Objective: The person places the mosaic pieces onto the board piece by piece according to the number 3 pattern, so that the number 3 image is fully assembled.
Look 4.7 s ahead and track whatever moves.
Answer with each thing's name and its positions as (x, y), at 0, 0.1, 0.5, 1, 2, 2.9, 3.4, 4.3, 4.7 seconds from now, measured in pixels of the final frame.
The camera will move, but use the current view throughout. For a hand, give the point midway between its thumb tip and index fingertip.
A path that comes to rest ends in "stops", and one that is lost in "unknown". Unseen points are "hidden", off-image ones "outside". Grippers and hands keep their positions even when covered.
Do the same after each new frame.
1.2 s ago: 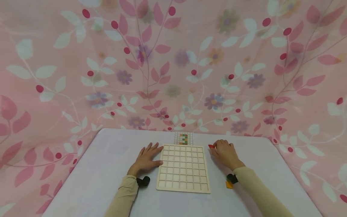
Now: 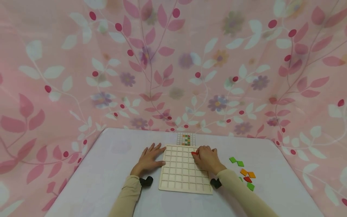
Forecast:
right hand: (194, 156) (194, 156) (193, 157) (191, 158) (191, 157) (191, 157) (203, 153) (231, 160) (234, 163)

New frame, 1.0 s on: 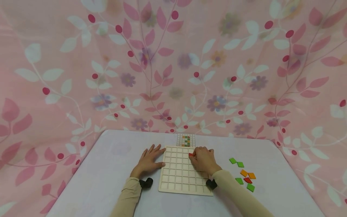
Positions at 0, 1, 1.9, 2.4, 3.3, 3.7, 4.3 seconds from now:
right hand: (191, 158) (190, 158) (190, 157) (203, 154) (231, 160) (233, 164) (234, 163)

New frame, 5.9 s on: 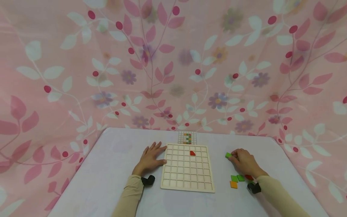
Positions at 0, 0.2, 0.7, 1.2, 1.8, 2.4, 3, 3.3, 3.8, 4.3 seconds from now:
green square mosaic piece: (229, 156) (223, 155) (213, 151) (203, 151) (193, 152) (188, 153) stops
right hand: (230, 159) (224, 157) (215, 154) (204, 153) (194, 153) (188, 155) stops

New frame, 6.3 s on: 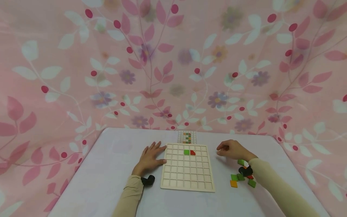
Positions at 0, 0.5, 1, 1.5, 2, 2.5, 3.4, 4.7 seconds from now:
orange square mosaic piece: (245, 169) (245, 169) (245, 169) (245, 169) (245, 169) (244, 169) (243, 167) (218, 155)
right hand: (217, 153) (234, 157) (246, 166) (246, 170) (244, 171) (245, 173) (246, 170) (219, 158)

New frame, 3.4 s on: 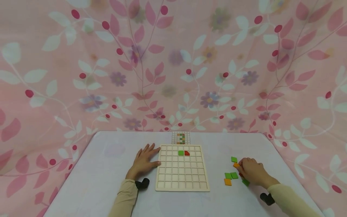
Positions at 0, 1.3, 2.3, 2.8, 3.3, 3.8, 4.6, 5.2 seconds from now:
orange square mosaic piece: (236, 165) (211, 154) (189, 148) (183, 149) (178, 150) (175, 152) stops
right hand: (239, 168) (213, 157) (191, 150) (185, 150) (180, 151) (177, 153) stops

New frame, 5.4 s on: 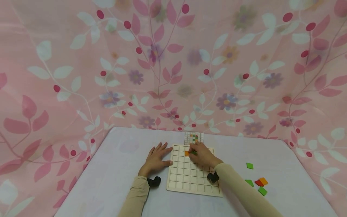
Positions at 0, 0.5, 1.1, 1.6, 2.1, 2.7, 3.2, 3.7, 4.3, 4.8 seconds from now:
right hand: (188, 156) (188, 155) (188, 155) (197, 150) (222, 154) (243, 166) (250, 170) (253, 171) stops

